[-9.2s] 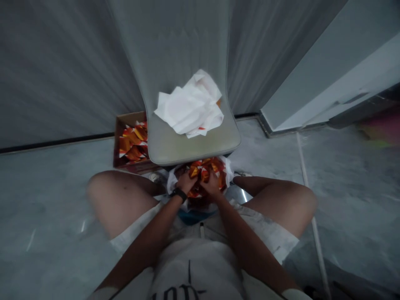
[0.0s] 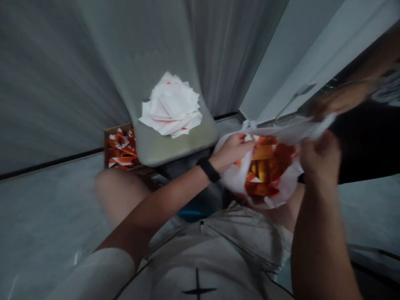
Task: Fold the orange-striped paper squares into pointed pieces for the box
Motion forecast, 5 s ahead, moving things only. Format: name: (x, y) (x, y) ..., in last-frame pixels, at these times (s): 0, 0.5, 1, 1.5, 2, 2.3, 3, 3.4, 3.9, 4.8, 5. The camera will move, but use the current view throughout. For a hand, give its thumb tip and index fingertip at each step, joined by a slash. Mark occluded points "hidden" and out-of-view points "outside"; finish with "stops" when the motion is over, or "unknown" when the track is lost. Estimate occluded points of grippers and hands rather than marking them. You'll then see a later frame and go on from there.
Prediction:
white paper square with orange and gold center: hidden hidden hidden hidden hidden hidden (131, 94) (150, 116) (178, 123) (179, 139) (164, 140)

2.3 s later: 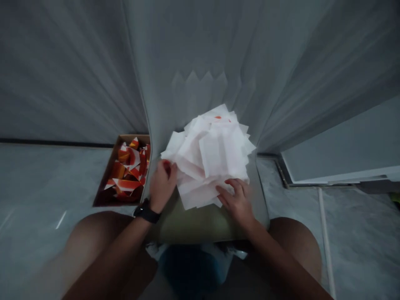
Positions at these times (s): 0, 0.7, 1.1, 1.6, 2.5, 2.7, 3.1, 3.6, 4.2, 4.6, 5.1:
white paper square with orange and gold center: hidden (171, 184) outside (233, 233) (226, 282) (197, 267) (173, 267) (230, 271) (225, 260) (205, 233) (201, 230)
left hand: (175, 164)/(171, 163) (154, 191)/(138, 174) outside/(159, 266) (211, 233)/(209, 217) (195, 270)/(198, 242) (170, 252)/(175, 236) (147, 260)/(153, 238) (186, 254)/(181, 213) (191, 236)/(184, 228) (174, 218)/(176, 196) (179, 235)/(181, 212)
right hand: (221, 190)/(217, 187) (197, 172)/(191, 165) unknown

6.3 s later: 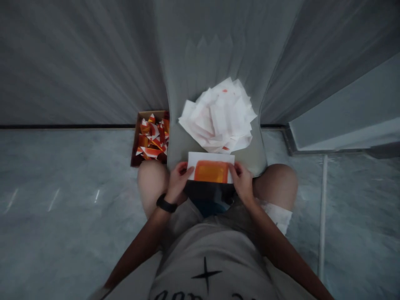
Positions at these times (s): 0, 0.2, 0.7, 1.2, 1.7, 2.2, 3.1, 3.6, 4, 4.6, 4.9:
white paper square with orange and gold center: (211, 168) (212, 169) (215, 167) (220, 164) (220, 163) (218, 165) (215, 168) (216, 162) (216, 161) (214, 162) (213, 163)
left hand: (194, 167)/(191, 163) (196, 169)/(190, 158) (199, 164)/(200, 161) (207, 159)/(205, 155) (203, 159)/(193, 149) (199, 167)/(202, 163) (199, 181)/(206, 173) (200, 160)/(200, 154) (206, 174)/(211, 163) (206, 176)/(210, 163) (205, 177)/(206, 161)
right hand: (229, 164)/(228, 164) (228, 170)/(236, 162) (236, 167)/(234, 165) (240, 163)/(235, 163) (239, 164)/(237, 160) (239, 168)/(238, 163) (232, 180)/(223, 170) (233, 162)/(234, 167) (232, 159)/(234, 163) (224, 167)/(223, 157) (213, 176)/(215, 161)

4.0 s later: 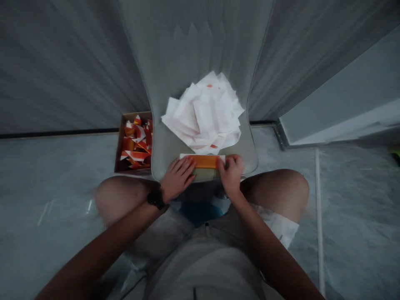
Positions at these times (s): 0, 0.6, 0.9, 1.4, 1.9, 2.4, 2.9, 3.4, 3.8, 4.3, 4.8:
left hand: (194, 176)/(198, 164) (194, 178)/(197, 163) (193, 180)/(193, 162) (193, 177)/(190, 158) (190, 177)/(190, 161) (190, 167)/(186, 155) (186, 173)/(187, 168) (191, 184)/(193, 176) (188, 181)/(194, 176) (189, 173)/(193, 166) (192, 185)/(196, 170)
right hand: (221, 158)/(223, 162) (212, 167)/(210, 156) (201, 178)/(203, 162) (211, 177)/(217, 160) (213, 177)/(218, 161) (212, 165)/(218, 153) (214, 170)/(214, 166) (215, 174)/(210, 167) (217, 179)/(209, 175) (213, 168)/(212, 166) (195, 182)/(195, 167)

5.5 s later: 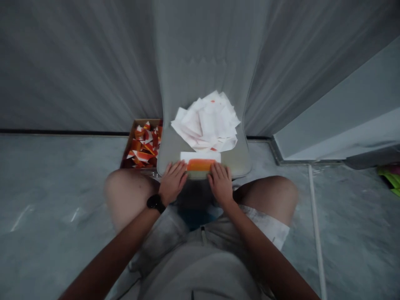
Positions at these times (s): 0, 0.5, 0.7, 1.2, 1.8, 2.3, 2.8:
white paper square with orange and gold center: (201, 162) (199, 162) (198, 163) (195, 166) (197, 172) (215, 176) (210, 167)
left hand: (187, 175)/(189, 164) (193, 169)/(193, 172) (195, 166)/(193, 170) (194, 168)/(191, 167) (192, 168)/(187, 161) (208, 172)/(207, 164) unknown
right hand: (209, 174)/(211, 164) (207, 174)/(209, 168) (205, 174)/(204, 171) (205, 165)/(204, 159) (202, 168)/(197, 173) (214, 173)/(207, 173) (206, 172)/(205, 163)

